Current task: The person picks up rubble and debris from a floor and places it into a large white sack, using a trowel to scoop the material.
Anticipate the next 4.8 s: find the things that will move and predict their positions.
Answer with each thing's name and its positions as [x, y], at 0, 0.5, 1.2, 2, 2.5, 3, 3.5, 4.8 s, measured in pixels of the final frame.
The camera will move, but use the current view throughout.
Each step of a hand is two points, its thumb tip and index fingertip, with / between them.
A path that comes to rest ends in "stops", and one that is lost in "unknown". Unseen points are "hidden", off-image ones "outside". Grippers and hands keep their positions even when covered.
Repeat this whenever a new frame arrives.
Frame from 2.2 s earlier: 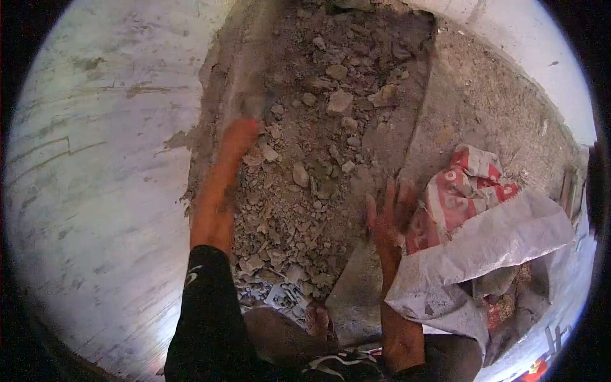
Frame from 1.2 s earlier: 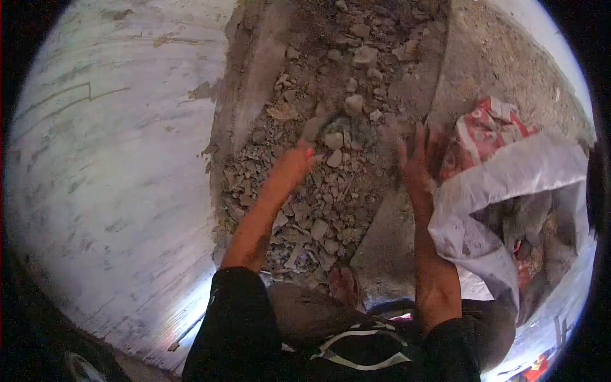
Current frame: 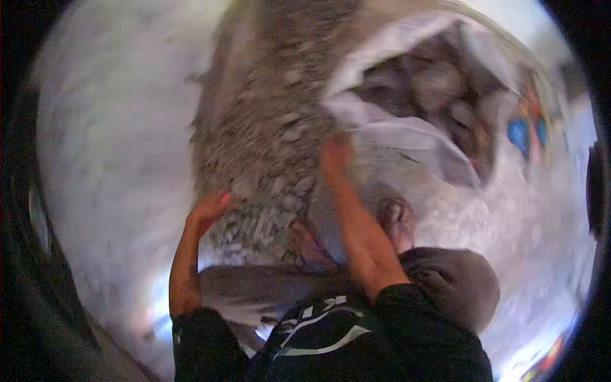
trowel with orange handle: [232, 194] [229, 164] [336, 61] outside outside [280, 64] [293, 59] [290, 60]
white sack with red print: [425, 95] [425, 95] [418, 85] [427, 66] [490, 45] [462, 31] stops
left hand: [232, 200]/[227, 206] [229, 171]/[222, 172] [364, 76]/[346, 72] [388, 8]/[395, 18] outside [289, 54]/[287, 67] [301, 48]/[299, 62] [292, 52]/[301, 66]
right hand: [322, 141]/[329, 138] [270, 94]/[272, 106] [527, 48]/[538, 72] [519, 65]/[513, 70] [535, 39]/[537, 43] unknown

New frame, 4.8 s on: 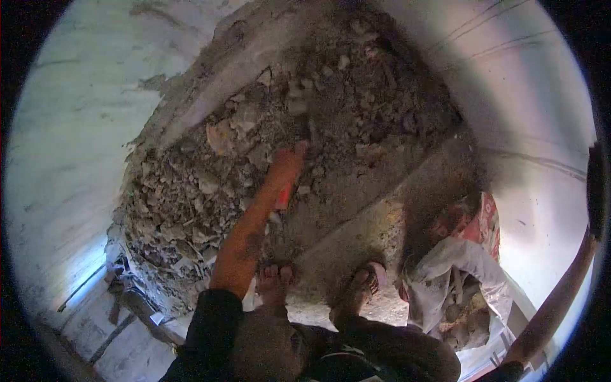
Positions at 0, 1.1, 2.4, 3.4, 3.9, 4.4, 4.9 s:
trowel with orange handle: [295, 148] [350, 95] [353, 114] [332, 108] [308, 110] [327, 123] [310, 116]
left hand: [304, 143]/[301, 164] [357, 78]/[362, 94] [364, 99]/[364, 117] [336, 91]/[334, 108] [302, 113]/[287, 116] [340, 118]/[332, 122] [313, 122]/[305, 121]

